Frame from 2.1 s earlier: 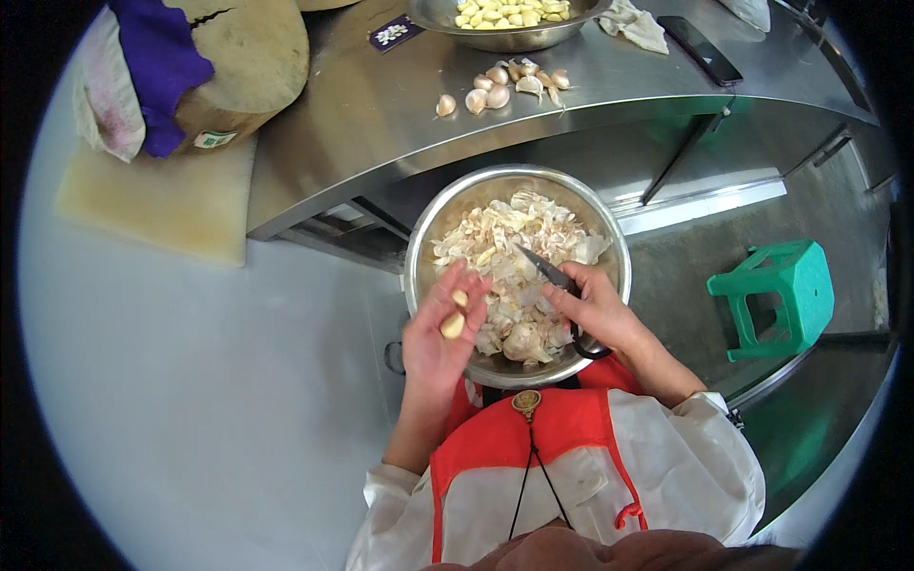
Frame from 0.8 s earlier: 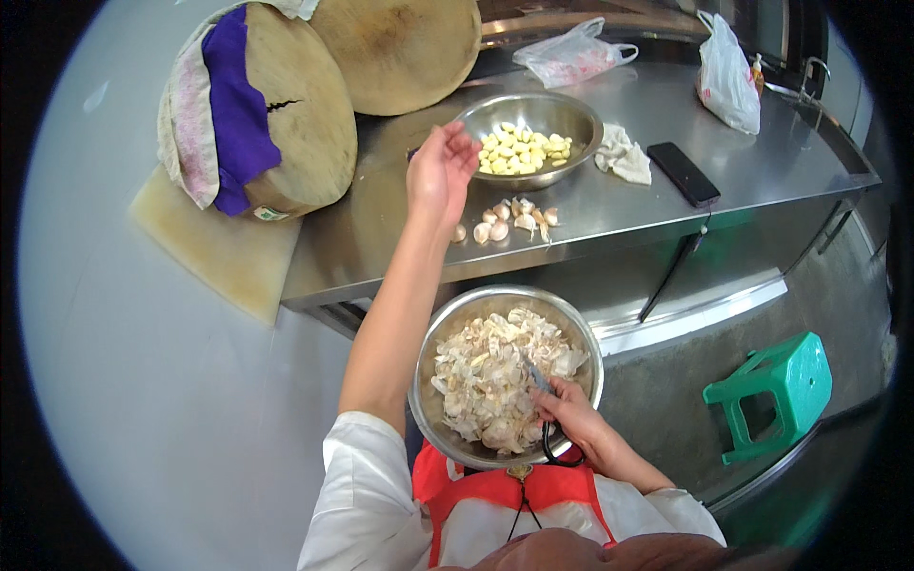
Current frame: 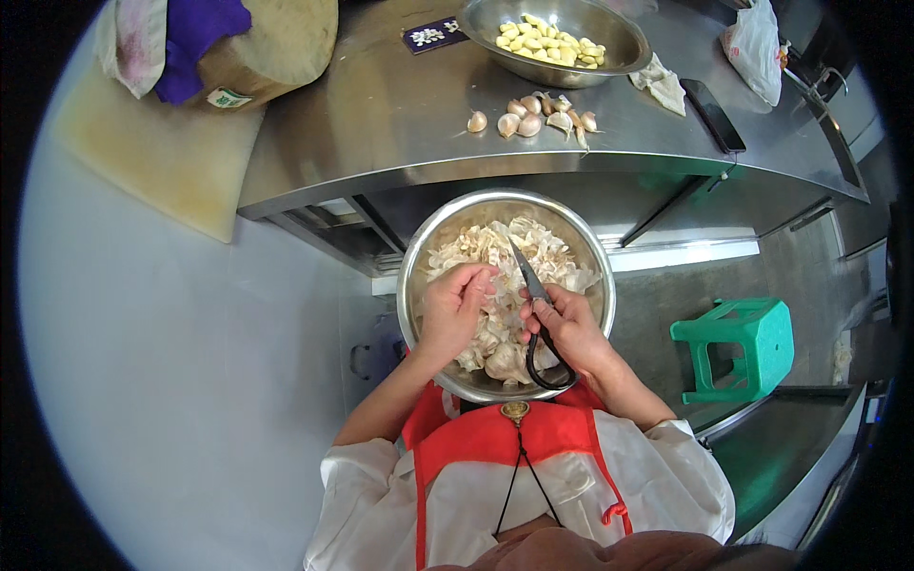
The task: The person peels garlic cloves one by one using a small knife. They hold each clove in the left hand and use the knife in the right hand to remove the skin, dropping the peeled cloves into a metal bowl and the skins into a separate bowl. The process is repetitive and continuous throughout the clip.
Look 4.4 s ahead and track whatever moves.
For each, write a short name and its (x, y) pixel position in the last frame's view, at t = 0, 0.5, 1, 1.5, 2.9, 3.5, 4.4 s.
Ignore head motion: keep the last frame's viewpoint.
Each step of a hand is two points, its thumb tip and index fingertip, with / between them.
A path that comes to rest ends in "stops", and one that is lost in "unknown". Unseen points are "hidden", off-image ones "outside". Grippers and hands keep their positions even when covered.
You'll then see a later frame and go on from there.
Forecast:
black-handled scissor blade knife: (540, 303) (543, 304) (544, 311) (551, 303) (559, 300) (565, 297) (558, 314)
left hand: (495, 281)/(495, 266) (513, 327)/(527, 309) (510, 349)/(513, 338) (501, 323)/(508, 322) (505, 316)/(505, 316) (494, 299)/(487, 310) (471, 113)/(469, 104)
right hand: (531, 305)/(522, 295) (511, 322)/(531, 285) (507, 348)/(530, 290) (517, 327)/(539, 289) (537, 305)/(545, 296) (546, 296)/(546, 296) (547, 312)/(542, 316)

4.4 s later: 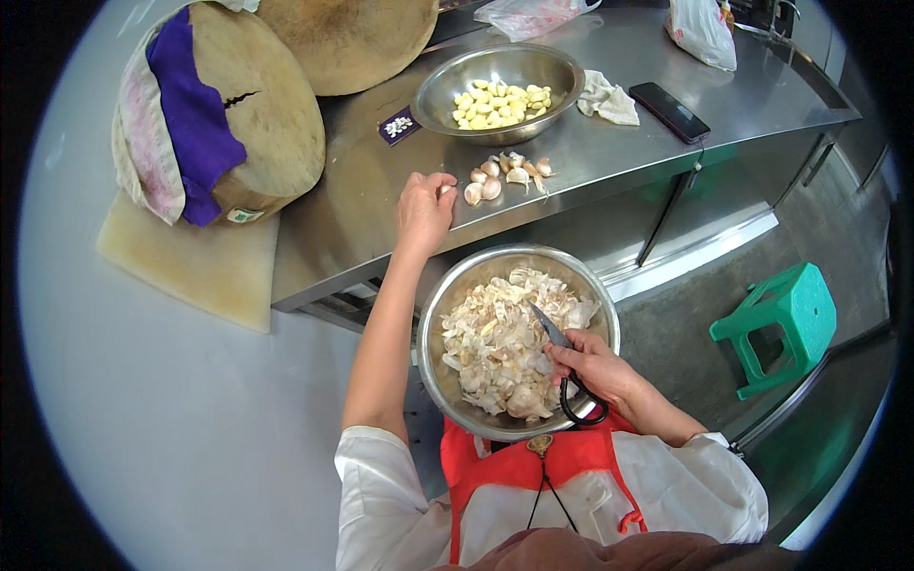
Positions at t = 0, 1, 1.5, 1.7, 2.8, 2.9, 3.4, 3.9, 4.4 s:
black-handled scissor blade knife: (563, 348) (533, 360) (527, 365) (528, 366) (520, 403) (526, 384) (534, 372) (528, 375) (534, 379)
garlic clove: (446, 190) (509, 367) (506, 373) (508, 374) (481, 351) (485, 359) (495, 378) (518, 383) (512, 383)
left hand: (447, 188)/(445, 181) (489, 356)/(511, 360) (490, 364)/(507, 363) (493, 368)/(509, 365) (460, 344)/(493, 347) (459, 347)/(496, 353) (474, 354)/(504, 381) (512, 384)/(509, 361) (506, 377)/(512, 380)
right hand: (551, 349)/(548, 353) (512, 373)/(530, 366) (507, 380)/(532, 369) (506, 385)/(532, 368) (502, 416)/(517, 406) (508, 399)/(524, 392) (512, 389)/(533, 380) (503, 392)/(529, 378) (507, 395)/(533, 378)

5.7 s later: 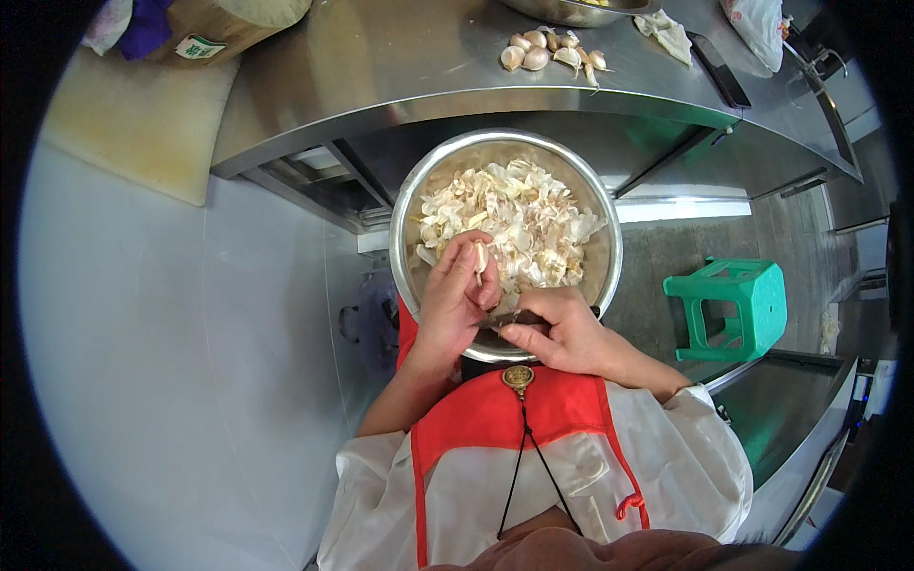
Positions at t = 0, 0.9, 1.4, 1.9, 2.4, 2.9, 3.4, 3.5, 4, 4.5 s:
black-handled scissor blade knife: (531, 317) (540, 282) (535, 292) (534, 325) (550, 286) (534, 288) (530, 300) (529, 298) (534, 298) (538, 295)
garlic clove: (480, 257) (507, 292) (504, 286) (478, 273) (485, 286) (499, 300) (503, 317) (502, 316) (509, 302) (492, 279)
left hand: (467, 248)/(494, 236) (495, 288)/(515, 290) (495, 294)/(514, 278) (464, 266)/(492, 251) (473, 280)/(491, 270) (487, 294)/(503, 281) (489, 319)/(507, 304) (490, 319)/(506, 303) (500, 303)/(512, 291) (472, 270)/(500, 271)
right hand: (509, 329)/(521, 320) (513, 303)/(542, 286) (508, 308)/(534, 301) (507, 351)/(526, 338) (527, 305)/(538, 297) (502, 322)/(530, 297) (505, 340)/(531, 304) (503, 339)/(530, 304) (506, 321)/(527, 301) (501, 316)/(523, 301)

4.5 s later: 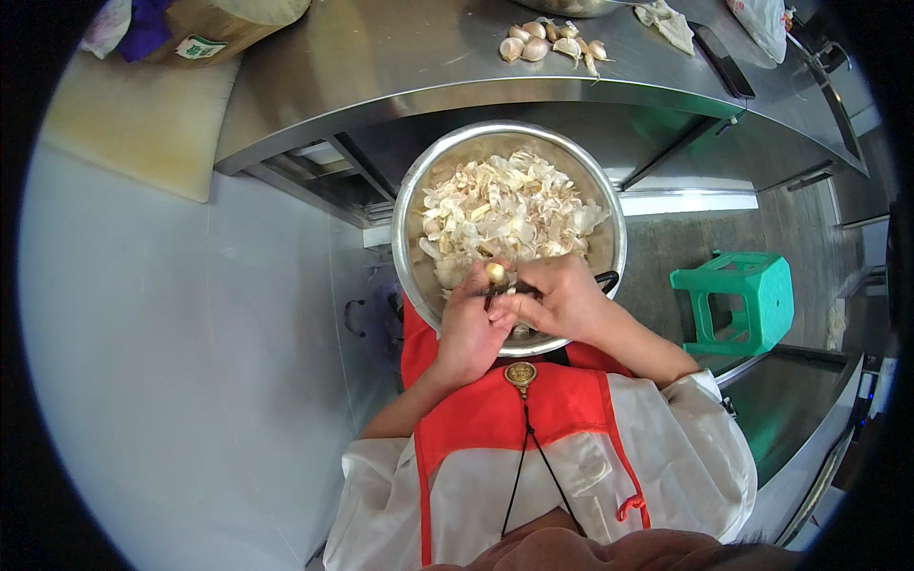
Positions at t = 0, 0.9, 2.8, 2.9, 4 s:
black-handled scissor blade knife: (540, 287) (546, 267) (531, 277) stops
garlic clove: (494, 271) (470, 266) (480, 283) stops
left hand: (474, 263)/(502, 264) (453, 257)/(478, 250) (462, 262)/(486, 265) (463, 263)/(487, 266) (460, 271)/(492, 265)
right hand: (502, 308)/(525, 294) (530, 266)/(545, 274) (497, 312)/(527, 286) (495, 313)/(527, 285) (494, 305)/(525, 289)

